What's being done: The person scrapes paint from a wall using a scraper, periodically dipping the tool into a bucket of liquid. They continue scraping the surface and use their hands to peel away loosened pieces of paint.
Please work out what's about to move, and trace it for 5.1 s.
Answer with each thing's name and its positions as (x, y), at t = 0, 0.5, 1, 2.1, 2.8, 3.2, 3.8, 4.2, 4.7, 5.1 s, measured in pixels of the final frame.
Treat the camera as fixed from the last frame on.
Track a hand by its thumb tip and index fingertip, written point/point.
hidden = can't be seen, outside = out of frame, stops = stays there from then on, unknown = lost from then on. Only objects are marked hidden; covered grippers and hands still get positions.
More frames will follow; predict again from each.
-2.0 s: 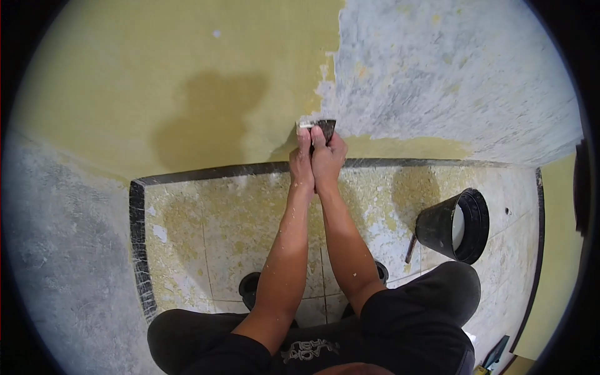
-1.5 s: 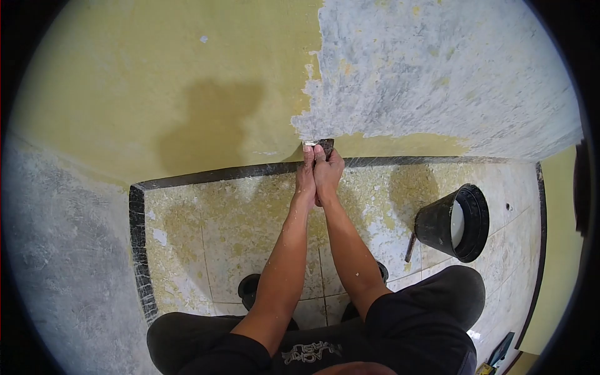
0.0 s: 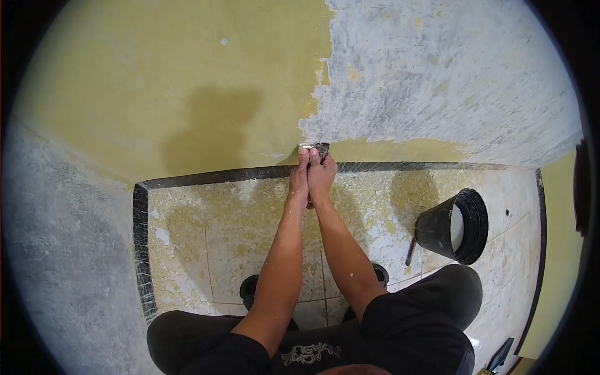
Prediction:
wide metal paint scraper: (314, 154) (315, 153) (313, 153) (313, 147) (326, 131) (319, 129) (325, 132) (322, 108) (328, 131) (324, 119)
left hand: (303, 150)/(316, 162) (303, 149)/(317, 159) (303, 147)/(317, 157) (298, 141)/(315, 154) (309, 129)/(328, 137) (308, 126)/(323, 140) (309, 126)/(333, 135) (304, 104)/(332, 116) (314, 128)/(337, 147) (307, 111)/(329, 129)
right hand: (313, 150)/(311, 152) (314, 151)/(314, 157) (313, 149)/(311, 152) (312, 144)/(310, 151) (330, 127)/(327, 129) (324, 125)/(320, 127) (328, 127)/(326, 130) (327, 105)/(327, 109) (331, 126)/(328, 131) (325, 114)/(323, 120)

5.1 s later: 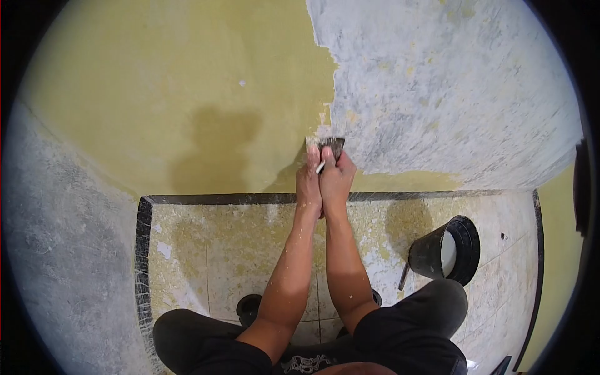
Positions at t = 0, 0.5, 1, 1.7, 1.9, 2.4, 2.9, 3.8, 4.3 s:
wide metal paint scraper: (324, 154) (330, 156) (332, 163) (328, 153) (327, 153) (326, 156) (329, 160) (317, 160) (318, 162)
left hand: (310, 147)/(328, 163) (314, 145)/(331, 160) (323, 154)/(330, 176) (314, 142)/(333, 163) (311, 147)/(331, 163) (313, 150)/(333, 170) (317, 153)/(328, 177) (304, 151)/(321, 172) (305, 153)/(322, 174)
right hand: (326, 149)/(323, 155) (332, 150)/(331, 156) (335, 159)/(331, 162) (331, 145)/(329, 153) (328, 151)/(328, 157) (330, 156)/(328, 160) (332, 158)/(329, 164) (320, 157)/(318, 163) (321, 160)/(318, 163)

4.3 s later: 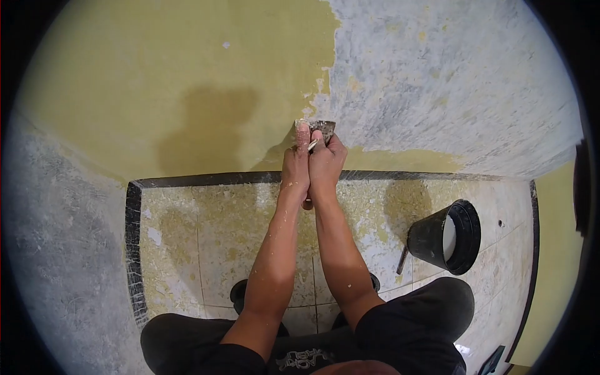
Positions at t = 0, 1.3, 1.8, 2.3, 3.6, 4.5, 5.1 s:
wide metal paint scraper: (314, 137) (315, 139) (313, 144) (310, 155) (313, 147) (324, 116) (337, 100)
left hand: (300, 126)/(319, 150) (298, 129)/(313, 157) (301, 130)/(314, 158) (299, 144)/(307, 164) (304, 136)/(307, 160) (307, 107)/(320, 131) (317, 87)/(336, 114)
right hand: (318, 134)/(314, 138) (318, 136)/(314, 143) (317, 141)/(312, 148) (312, 150)/(309, 155) (314, 143)/(309, 148) (327, 114)/(323, 121) (343, 97)/(335, 105)

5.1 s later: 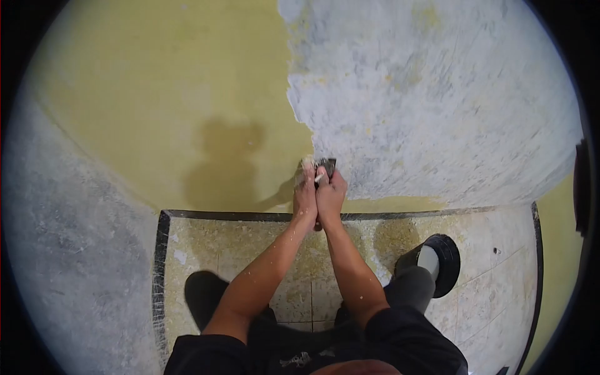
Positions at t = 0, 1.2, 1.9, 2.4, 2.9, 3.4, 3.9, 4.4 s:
wide metal paint scraper: (319, 172) (314, 189) (312, 187) (311, 187) (316, 177) (320, 185) stops
left hand: (305, 165)/(321, 179) (305, 184)/(317, 197) (306, 181)/(313, 196) (306, 180)/(313, 194) (310, 171)/(310, 185) (313, 177)/(318, 191) (314, 176)/(321, 195) (314, 177)/(314, 190)
right hand: (321, 171)/(317, 176) (315, 199)/(313, 203) (314, 197)/(308, 202) (313, 195)/(306, 200) (314, 186)/(310, 196) (321, 193)/(318, 204) (323, 190)/(320, 201) (320, 191)/(317, 198)

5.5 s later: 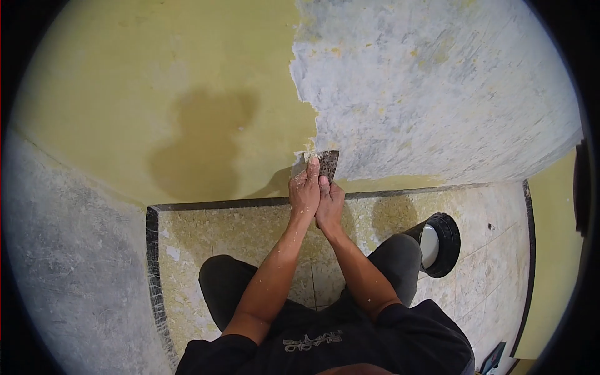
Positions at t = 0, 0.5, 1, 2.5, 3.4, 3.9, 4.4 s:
wide metal paint scraper: (321, 166) (322, 151) (318, 151) (311, 170) (308, 168) (316, 168) (319, 153)
left hand: (313, 160)/(318, 179) (316, 143)/(315, 162) (309, 142)/(315, 162) (305, 163)/(303, 186) (302, 159)/(302, 179) (311, 162)/(313, 175) (314, 148)/(313, 160)
right hand: (324, 176)/(318, 190) (324, 160)/(318, 172) (319, 161)/(314, 176) (311, 180)/(304, 193) (310, 177)/(307, 190) (319, 178)/(314, 189) (321, 161)/(318, 179)

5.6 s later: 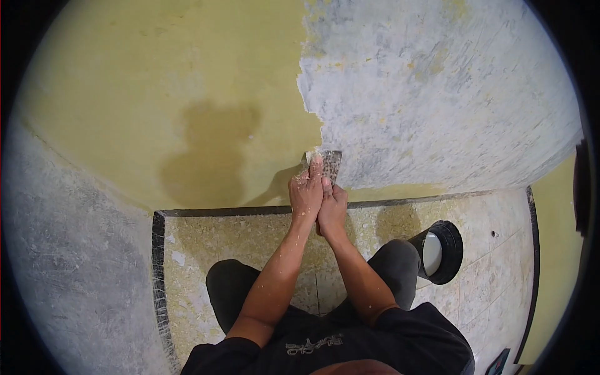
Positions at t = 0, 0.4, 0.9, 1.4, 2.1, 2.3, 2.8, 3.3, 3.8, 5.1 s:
wide metal paint scraper: (323, 168) (324, 160) (324, 160) (324, 163) (327, 164) (327, 151) (330, 159) (327, 151) (325, 154) (325, 146)
left hand: (319, 158)/(317, 178) (321, 157)/(317, 168) (313, 160)/(323, 172) (311, 156)/(323, 172) (317, 159)/(326, 170) (317, 146)/(324, 156) (325, 155)/(321, 165) (315, 142)/(323, 161) (316, 150)/(316, 163) (315, 138)/(313, 141)
right hand: (326, 177)/(318, 193) (326, 170)/(319, 185) (327, 168)/(319, 168) (327, 169)/(321, 173) (331, 169)/(325, 175) (331, 155)/(325, 158) (334, 165)/(330, 170) (331, 156)/(326, 166) (329, 163)/(323, 173) (328, 155)/(322, 158)

